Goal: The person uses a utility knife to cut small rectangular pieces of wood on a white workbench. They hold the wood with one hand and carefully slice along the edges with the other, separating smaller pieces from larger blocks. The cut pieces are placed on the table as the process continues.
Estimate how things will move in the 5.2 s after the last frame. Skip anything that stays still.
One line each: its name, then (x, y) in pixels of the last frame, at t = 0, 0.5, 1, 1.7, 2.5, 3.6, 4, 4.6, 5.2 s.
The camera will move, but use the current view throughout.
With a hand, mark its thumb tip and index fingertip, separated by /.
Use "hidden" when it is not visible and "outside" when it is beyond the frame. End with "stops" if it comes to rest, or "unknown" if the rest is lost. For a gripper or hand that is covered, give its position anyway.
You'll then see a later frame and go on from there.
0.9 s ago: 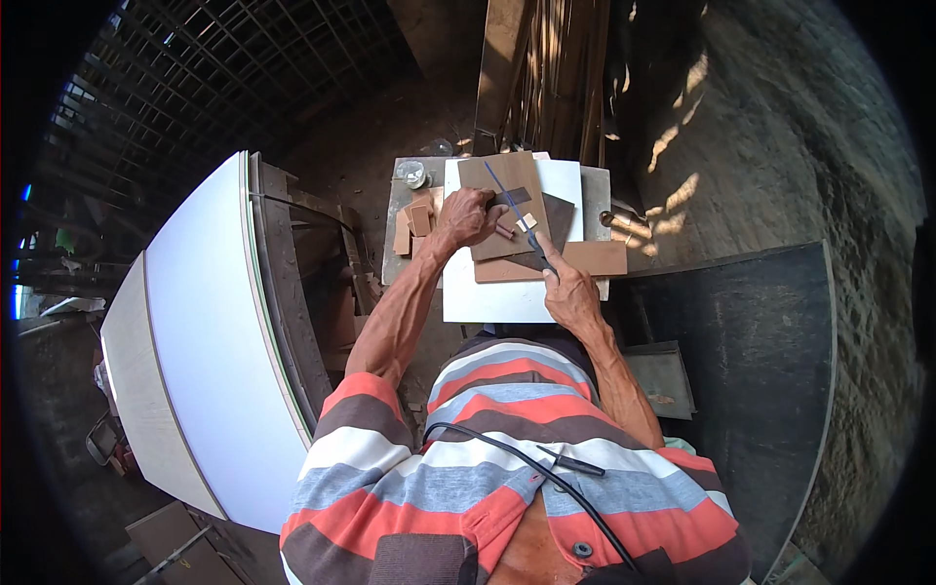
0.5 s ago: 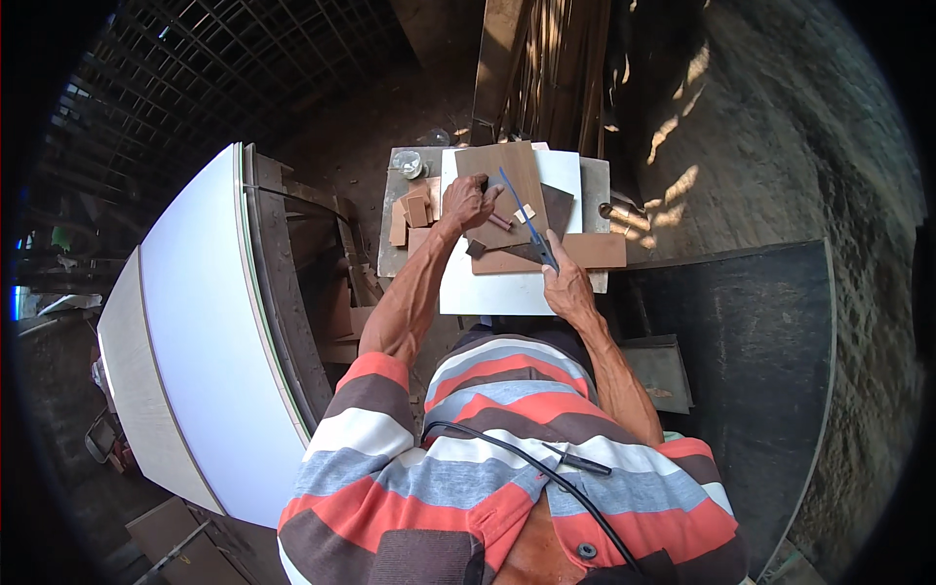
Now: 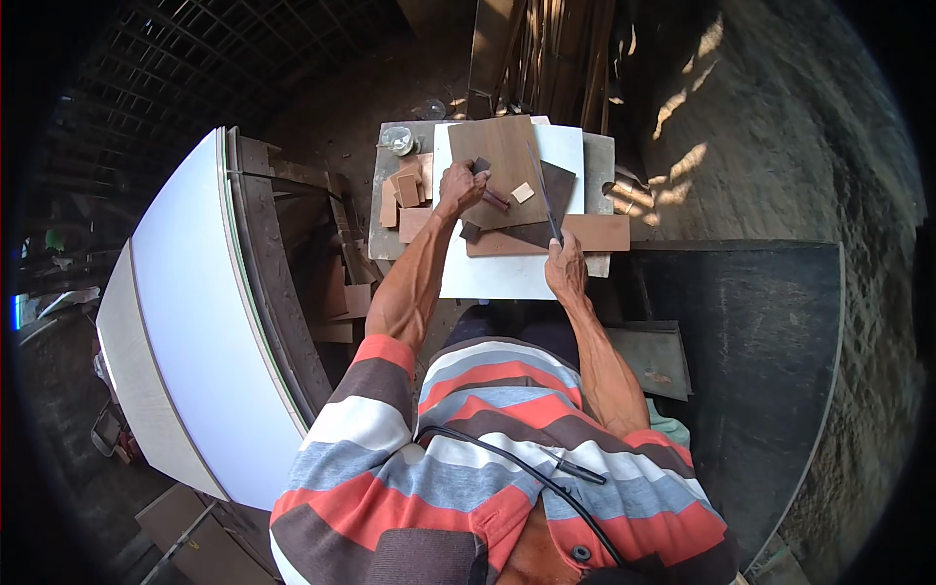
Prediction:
blue-bladed knife with dark handle: (548, 208) (544, 184) stops
small pale square wood piece: (522, 192) (522, 192) (522, 192) (522, 199) (468, 222) (532, 243) (547, 256) (547, 246) (542, 259)
reddish-purple sanding stick: (496, 200) (496, 200) (496, 200) (496, 200) (495, 196) (538, 223) (569, 215) (558, 222) (544, 225)
left hand: (487, 175)/(476, 175) (490, 167)/(485, 159) (460, 203)/(452, 185) (476, 234)/(468, 221) (470, 222)/(471, 222) (520, 234)/(531, 243) (544, 245)/(550, 250) (539, 248)/(550, 233) (546, 257)/(542, 257)
right hand: (552, 240)/(560, 232) (548, 229)/(562, 215) (543, 223)/(556, 202) (530, 203)/(535, 200) (497, 202)/(511, 189) (561, 242)/(533, 209) (592, 250)/(569, 220) (574, 243)/(562, 220) (559, 250)/(551, 219)

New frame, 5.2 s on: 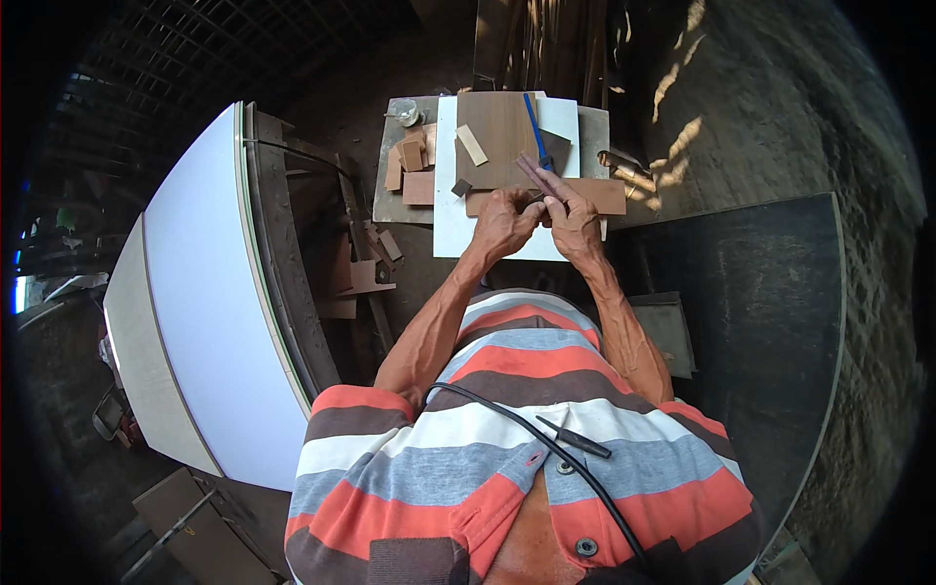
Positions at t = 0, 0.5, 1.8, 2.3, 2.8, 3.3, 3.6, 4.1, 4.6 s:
small pale square wood piece: (532, 202) (538, 181) (538, 181) (542, 181) (536, 179) (538, 169) stops
reddish-purple sanding stick: (535, 175) (592, 190) (570, 166) (579, 165) (553, 169) (559, 167) (561, 160) (561, 161) (546, 156)
left hand: (538, 205)/(535, 208) (531, 183)/(535, 182) (533, 168)/(536, 183) (540, 164)/(537, 182) (526, 161)/(534, 166) (542, 167)/(548, 184) (534, 172)/(542, 188) (534, 170)/(532, 186) (531, 177)/(526, 186)
right hand: (550, 198)/(542, 170) (598, 210)/(578, 174) (577, 196)/(565, 156) (591, 202)/(572, 159) (575, 198)/(565, 169) (567, 193)/(563, 165) (574, 198)/(558, 150) (565, 189)/(558, 148) (552, 181)/(541, 151)

